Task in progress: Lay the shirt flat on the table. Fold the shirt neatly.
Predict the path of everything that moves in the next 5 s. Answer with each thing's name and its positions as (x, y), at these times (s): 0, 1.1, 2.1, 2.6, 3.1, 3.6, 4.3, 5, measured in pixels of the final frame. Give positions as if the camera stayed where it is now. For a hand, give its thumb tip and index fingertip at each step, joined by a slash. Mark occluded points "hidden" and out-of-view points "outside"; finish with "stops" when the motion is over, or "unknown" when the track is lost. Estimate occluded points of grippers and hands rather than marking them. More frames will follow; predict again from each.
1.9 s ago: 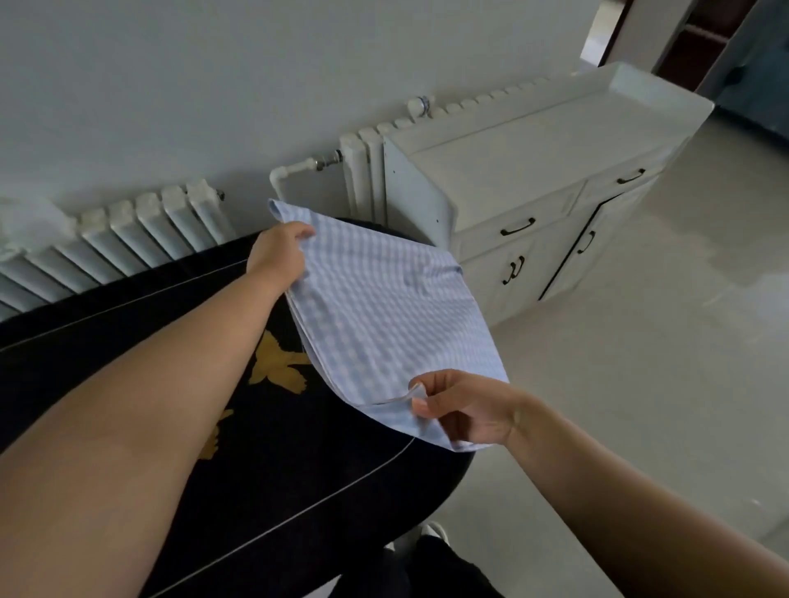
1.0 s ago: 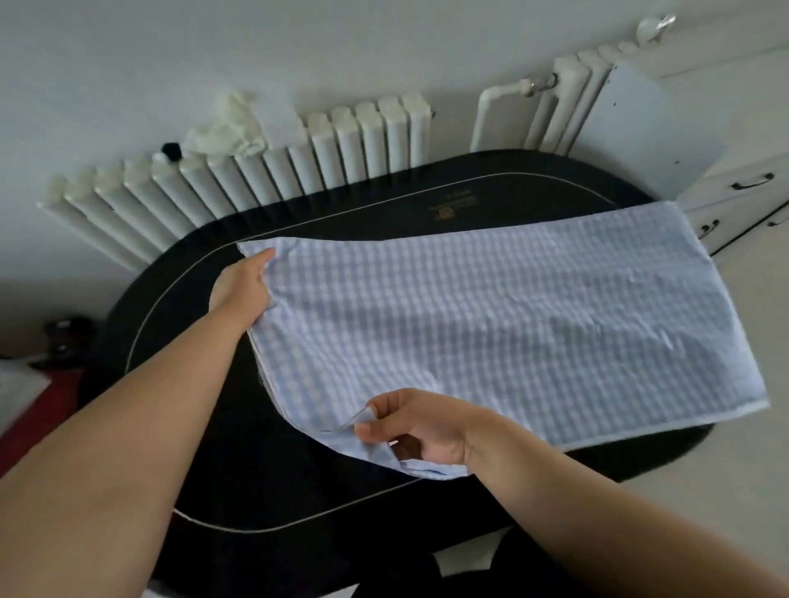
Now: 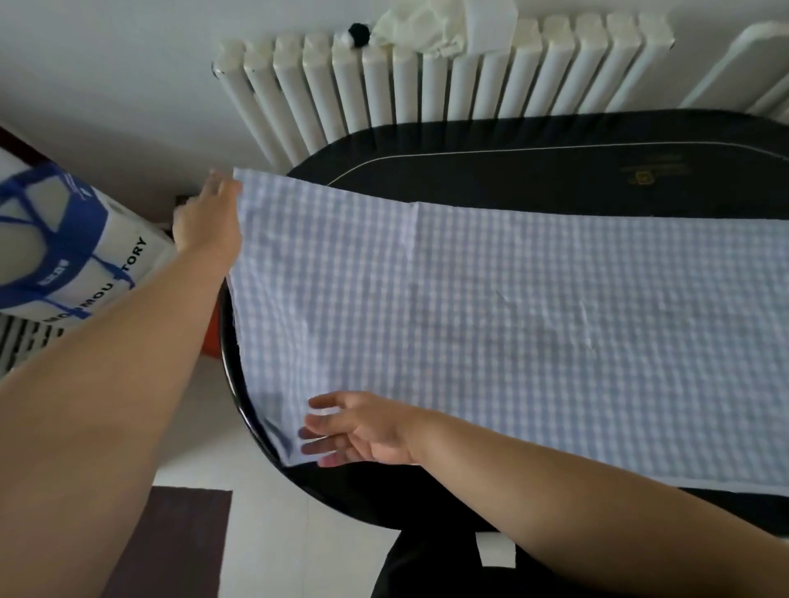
blue and white checked shirt cloth: (518, 339) (608, 350) outside (766, 352) (753, 367) (733, 373) outside (635, 368)
left hand: (219, 223)/(232, 187) (738, 455)/(723, 395) outside outside outside outside outside (503, 352)/(546, 366)
right hand: (306, 420)/(305, 410) outside outside outside outside outside outside (650, 449)/(683, 469)

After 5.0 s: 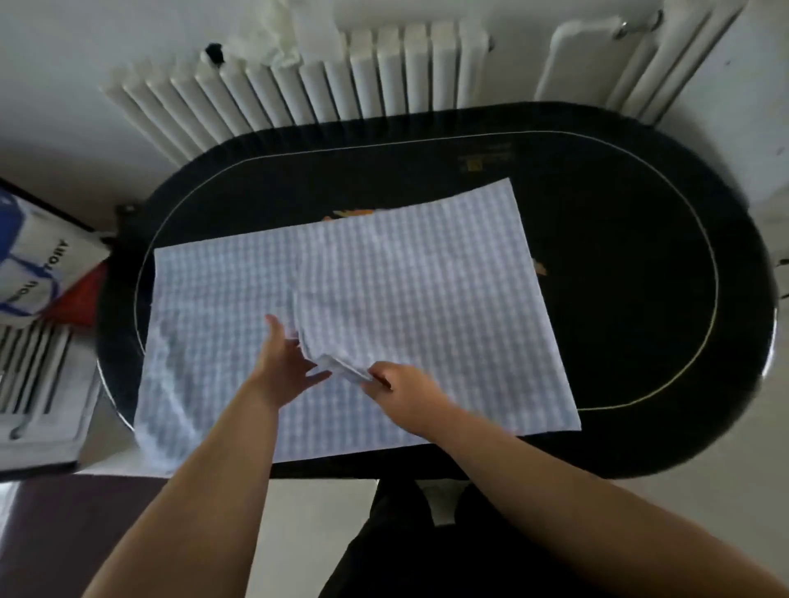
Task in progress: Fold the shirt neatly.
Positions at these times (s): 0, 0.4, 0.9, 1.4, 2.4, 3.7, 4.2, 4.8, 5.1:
blue and white checked shirt cloth: (382, 321) (348, 327) (317, 336) (311, 336) (308, 337) (291, 335) (306, 321) (370, 325) (373, 322)
left hand: (275, 312)/(333, 327) (302, 331)/(296, 332) (176, 352)/(173, 355) (148, 352)/(153, 351) (144, 362)/(141, 372) (159, 376)/(142, 379) (238, 306)/(237, 267) (338, 359)/(332, 331) (343, 375)/(335, 341)
right hand: (364, 383)/(381, 397) (343, 376)/(352, 390) (334, 380)/(338, 386) (315, 384)/(330, 381) (311, 388)/(327, 380) (307, 420)/(291, 389) (317, 384)/(314, 376) (433, 347)/(439, 360) (453, 341)/(453, 353)

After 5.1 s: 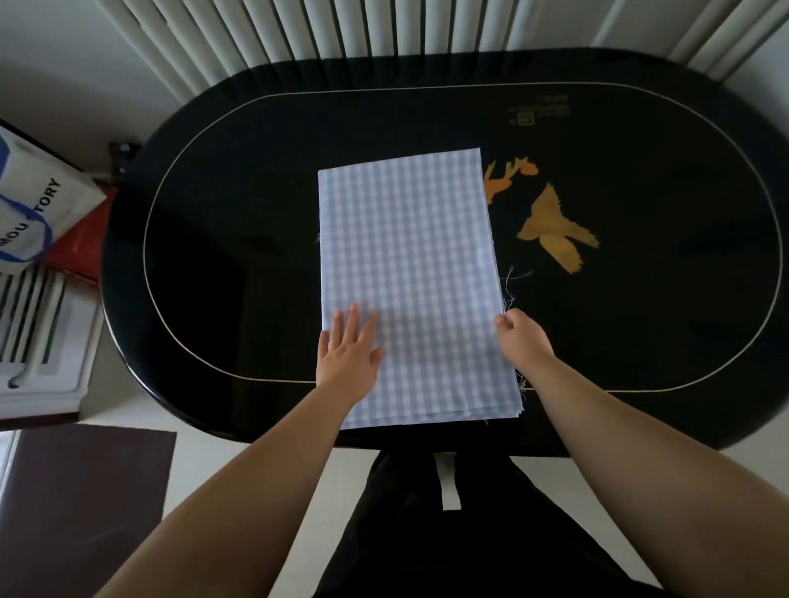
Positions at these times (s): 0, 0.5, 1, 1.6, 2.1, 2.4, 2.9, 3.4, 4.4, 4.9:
blue and white checked shirt cloth: (413, 290) (415, 289) (412, 288) (414, 285) (418, 259) (433, 286) (437, 291) (437, 282) (445, 303) (493, 345)
left hand: (379, 344)/(370, 307) (384, 351)/(373, 311) (385, 353)/(372, 312) (387, 356)/(371, 314) (332, 353)/(333, 339) (347, 326)/(350, 355) (346, 327)/(354, 359) (349, 321)/(340, 330) (349, 335)/(350, 340) (393, 332)/(389, 354)
right hand: (499, 314)/(497, 327) (503, 318)/(505, 329) (504, 350)/(499, 352) (505, 363)/(482, 337) (501, 312)/(502, 320) (522, 313)/(525, 344) (522, 327)/(526, 293) (517, 363)/(502, 295) (530, 347)/(527, 342) (584, 328)/(594, 341)

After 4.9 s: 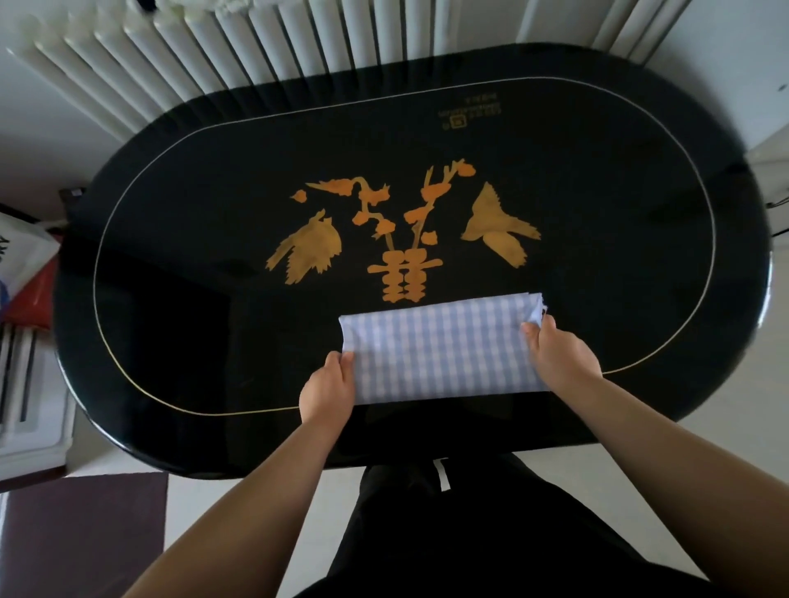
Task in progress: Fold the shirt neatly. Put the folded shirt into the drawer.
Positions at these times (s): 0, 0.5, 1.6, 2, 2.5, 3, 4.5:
blue and white checked shirt cloth: (444, 349) (506, 366) (740, 386) outside outside outside outside
left hand: (345, 350)/(345, 372) (457, 341)/(438, 307) (748, 351)/(719, 343) outside outside outside outside
right hand: (527, 321)/(542, 331) (590, 357)/(583, 338) outside outside outside outside outside

